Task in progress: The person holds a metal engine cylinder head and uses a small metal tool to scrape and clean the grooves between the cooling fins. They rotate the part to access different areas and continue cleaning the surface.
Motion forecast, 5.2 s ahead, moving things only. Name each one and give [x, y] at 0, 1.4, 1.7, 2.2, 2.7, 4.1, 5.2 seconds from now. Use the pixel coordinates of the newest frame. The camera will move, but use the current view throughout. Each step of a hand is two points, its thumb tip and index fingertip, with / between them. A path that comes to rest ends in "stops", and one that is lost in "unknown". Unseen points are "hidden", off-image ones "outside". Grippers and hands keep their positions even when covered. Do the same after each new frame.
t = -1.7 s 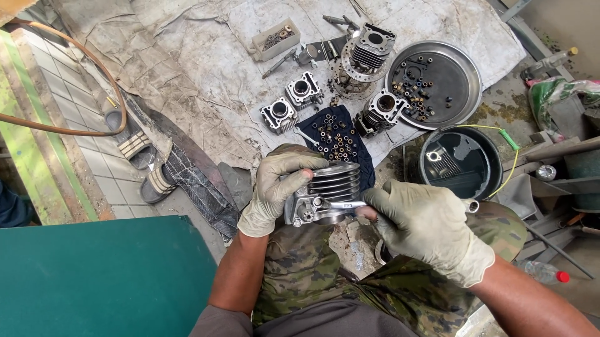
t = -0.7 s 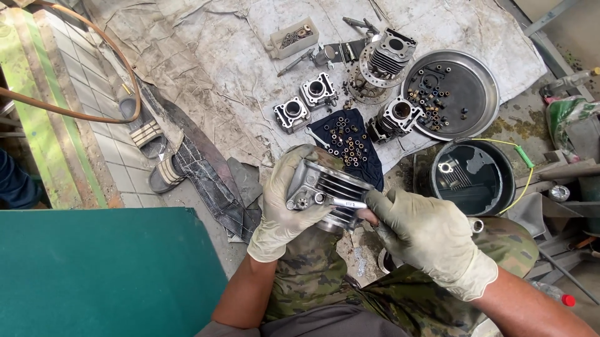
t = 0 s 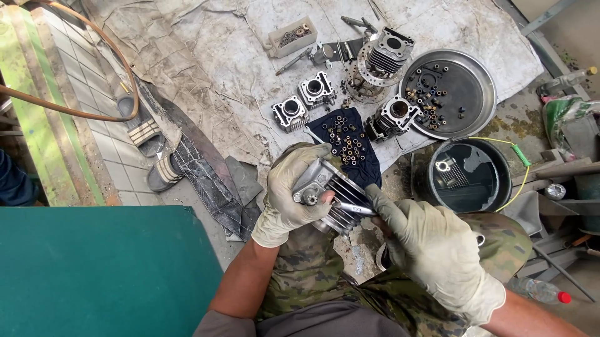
finned metal engine cylinder head: [330, 195] [330, 188] [321, 190] [325, 186] [313, 192] [333, 186] [340, 187]
chrome ring wrench: [364, 211] [360, 197] [352, 203] [358, 197] [338, 205] [377, 211] [384, 204]
small silver bolt: hidden [328, 184] [327, 186] [325, 189] [304, 196] hidden [338, 185]
left hand: [333, 193]/[326, 149] [324, 146]/[335, 131] [326, 191]/[305, 144] [353, 223]/[310, 151] [359, 221]/[273, 173] [357, 209]/[334, 180] [372, 209]/[307, 167]
right hand: [386, 225]/[374, 189] [392, 212]/[376, 181] [377, 219]/[365, 187] [407, 200]/[372, 179] [380, 210]/[350, 183] [409, 235]/[386, 190] [412, 232]/[400, 188]

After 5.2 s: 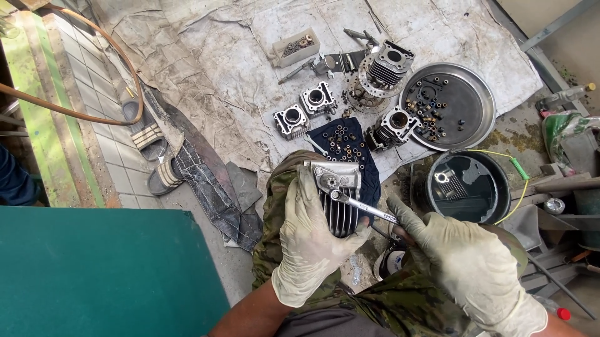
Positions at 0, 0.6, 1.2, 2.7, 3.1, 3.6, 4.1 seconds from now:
finned metal engine cylinder head: [337, 197] [342, 195] [338, 194] [342, 201] [321, 203] [309, 203] [319, 202]
chrome ring wrench: [381, 214] [372, 210] [363, 206] [369, 214] [393, 159] [378, 205] hidden
small silver bolt: [335, 195] [341, 195] [335, 194] [340, 205] [319, 205] [307, 204] [318, 203]
left hand: [368, 219]/[305, 176] [368, 219]/[311, 171] [369, 220]/[305, 173] [363, 230]/[316, 177] [346, 233]/[292, 175] [336, 226]/[281, 177] [345, 230]/[292, 179]
right hand: [407, 243]/[396, 200] [392, 230]/[376, 199] [371, 219]/[373, 189] [380, 225]/[376, 192] [406, 170]/[396, 170] [378, 183]/[379, 189] [334, 199]/[345, 187]

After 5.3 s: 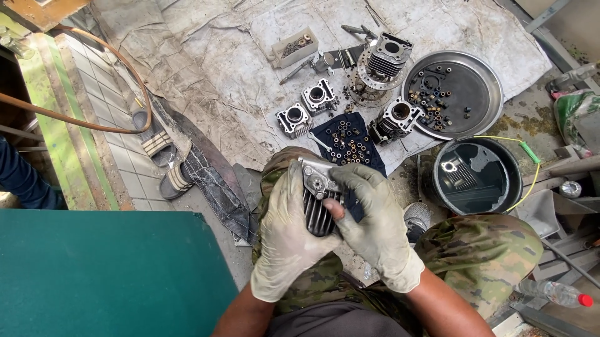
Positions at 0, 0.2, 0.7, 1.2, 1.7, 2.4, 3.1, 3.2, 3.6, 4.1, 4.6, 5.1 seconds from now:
finned metal engine cylinder head: [321, 195] [312, 191] [324, 195] [326, 197] [313, 193] stops
small silver bolt: [320, 196] [307, 189] [322, 193] [337, 197] hidden hidden [321, 192] stops
left hand: [340, 224]/[294, 169] [334, 223]/[288, 158] [337, 218]/[296, 184] [353, 251]/[304, 186] [335, 240]/[283, 166] [324, 203]/[277, 178] [331, 211]/[281, 179] [332, 211]/[280, 177] [338, 220]/[283, 179] [330, 204]/[281, 174] [332, 213]/[280, 178] [330, 205]/[286, 176]
right hand: [326, 205]/[334, 174] [335, 198]/[338, 165] [323, 200]/[340, 192] [333, 205]/[346, 186] [315, 186]/[321, 177] [306, 194]/[314, 189] [313, 196]/[319, 182] [316, 195]/[320, 180] [313, 198]/[323, 179] [314, 197]/[320, 183] [308, 202]/[318, 176] [311, 195]/[319, 181]

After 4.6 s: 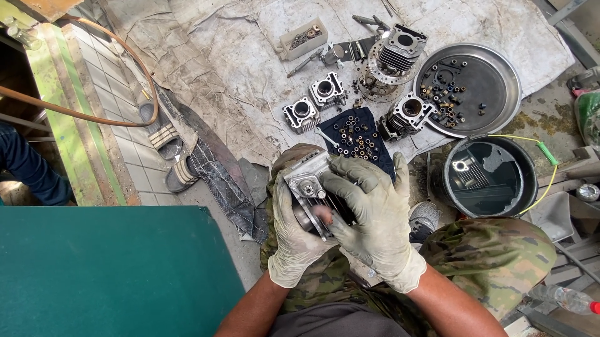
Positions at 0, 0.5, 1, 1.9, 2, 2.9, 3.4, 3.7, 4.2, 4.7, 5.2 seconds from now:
finned metal engine cylinder head: [312, 193] [314, 193] [311, 193] [312, 194] [312, 194] [310, 193] [312, 192] [318, 191] [345, 188] [358, 187] [350, 189]
small silver bolt: [322, 195] [326, 195] [321, 195] [324, 196] [324, 195] [320, 194] [322, 191] [328, 189] [354, 186] [367, 185] [359, 189]
left hand: [338, 216]/[284, 179] [335, 206]/[290, 177] [332, 213]/[282, 177] [332, 211]/[283, 178] [332, 209]/[284, 176] [324, 196]/[280, 168] [290, 210]/[261, 176] [310, 190]/[293, 175] [333, 174]/[330, 166] [356, 185]/[345, 161] [342, 183]/[334, 169]
right hand: [313, 206]/[323, 180] [315, 199]/[325, 184] [312, 204]/[319, 182] [314, 199]/[324, 185] [316, 200]/[321, 184] [310, 194]/[313, 180] [314, 196]/[318, 181] [320, 194]/[325, 180] [347, 189]/[352, 174] [359, 188]/[365, 175] [353, 191]/[357, 179]

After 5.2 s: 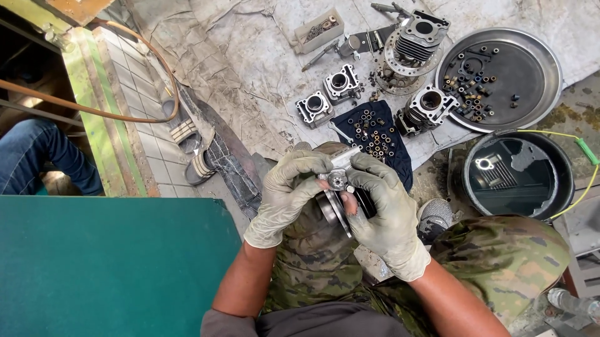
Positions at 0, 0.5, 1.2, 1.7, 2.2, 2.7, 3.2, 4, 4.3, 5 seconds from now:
left hand: [331, 183]/[325, 168] [329, 186]/[322, 169] [325, 187]/[318, 170] [325, 186]/[321, 162] [327, 189]/[309, 174] [357, 255]/[308, 160] [359, 224]/[310, 166] [356, 243]/[321, 180] [357, 236]/[304, 169] [356, 235]/[304, 175]
right hand: [343, 192]/[348, 179] [344, 196]/[348, 180] [340, 195]/[343, 181] [338, 195]/[340, 180] [337, 196]/[340, 181] [336, 198]/[340, 184] [335, 197]/[339, 182] [334, 193]/[342, 181] [328, 193]/[341, 177] [325, 194]/[341, 178]

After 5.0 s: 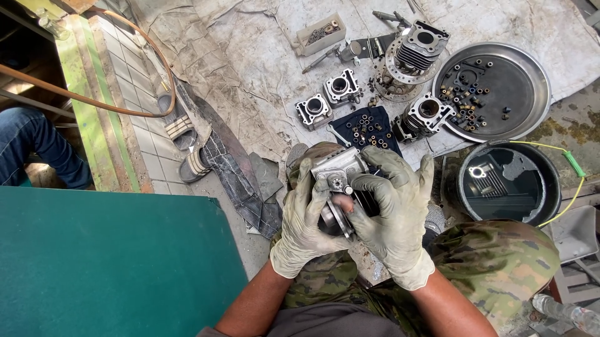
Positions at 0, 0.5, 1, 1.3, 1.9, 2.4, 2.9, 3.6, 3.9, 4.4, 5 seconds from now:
small silver bolt: [349, 190] [348, 190] [346, 190] [346, 189] [349, 190] [349, 191] [348, 190] [349, 192] [350, 190] [351, 189] [362, 196]
left hand: [362, 237]/[314, 176] [352, 223]/[319, 182] [358, 230]/[319, 184] [361, 237]/[317, 181] [359, 230]/[321, 183] [359, 229]/[322, 185] [360, 234]/[319, 182] [359, 231]/[321, 184] [360, 236]/[319, 183] [361, 238]/[320, 182] [363, 241]/[320, 183]
right hand: [335, 195]/[353, 180] [341, 195]/[351, 180] [331, 201]/[351, 175] [332, 200]/[349, 176] [339, 195]/[350, 180] [343, 195]/[349, 180] [334, 201]/[354, 178] [343, 196]/[348, 179] [334, 199]/[356, 179] [340, 195]/[348, 175] [351, 202]/[359, 184]

